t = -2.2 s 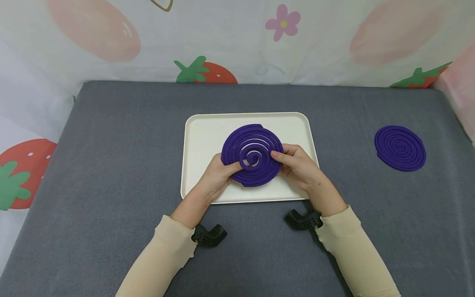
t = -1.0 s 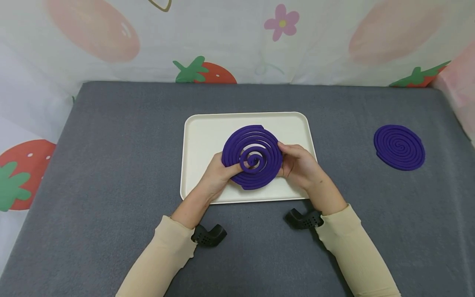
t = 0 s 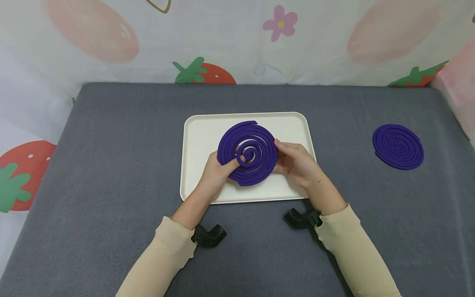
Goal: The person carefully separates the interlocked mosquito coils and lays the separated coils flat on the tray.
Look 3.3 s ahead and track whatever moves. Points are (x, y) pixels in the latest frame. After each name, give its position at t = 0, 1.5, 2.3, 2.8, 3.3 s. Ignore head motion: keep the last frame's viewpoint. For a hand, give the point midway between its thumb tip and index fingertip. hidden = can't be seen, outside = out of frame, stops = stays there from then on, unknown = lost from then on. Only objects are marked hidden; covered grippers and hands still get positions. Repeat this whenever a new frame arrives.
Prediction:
left hand: (242, 154) (242, 153) (236, 147) stops

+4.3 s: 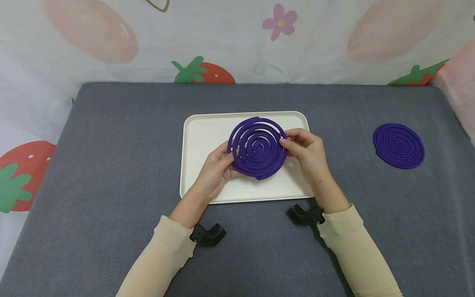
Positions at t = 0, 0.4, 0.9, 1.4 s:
purple spiral mosquito coil: (256, 148) (255, 147) (252, 146) (244, 140)
left hand: (239, 146) (238, 146) (235, 144) (229, 141)

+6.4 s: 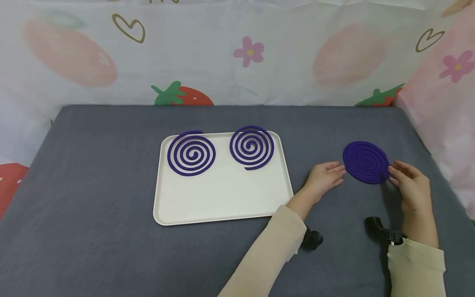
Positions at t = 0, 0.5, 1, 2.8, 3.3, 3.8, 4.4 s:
purple spiral mosquito coil: (367, 163) (368, 165) (370, 167) (332, 159) (283, 173) (244, 183) (222, 176)
purple spiral mosquito coil: (367, 163) (370, 164) (374, 166) (333, 159) (284, 173) (245, 183) (222, 176)
left hand: (332, 167) (334, 169) (335, 169) (314, 160) (269, 171) (233, 181) (213, 177)

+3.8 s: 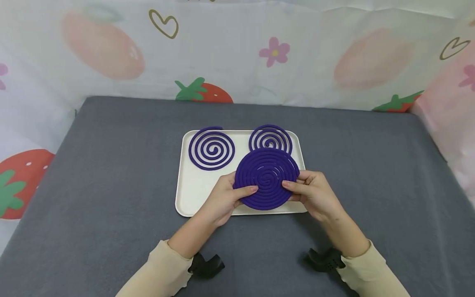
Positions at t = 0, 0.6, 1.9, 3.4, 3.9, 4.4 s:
purple spiral mosquito coil: (266, 179) (246, 172) (250, 179) (249, 168) (246, 164) (245, 163)
purple spiral mosquito coil: (267, 179) (246, 172) (253, 179) (250, 167) (247, 164) (246, 163)
left hand: (254, 177) (235, 173) (241, 192) (227, 169) (222, 165) (221, 165)
right hand: (276, 177) (249, 171) (257, 170) (255, 166) (259, 169) (261, 170)

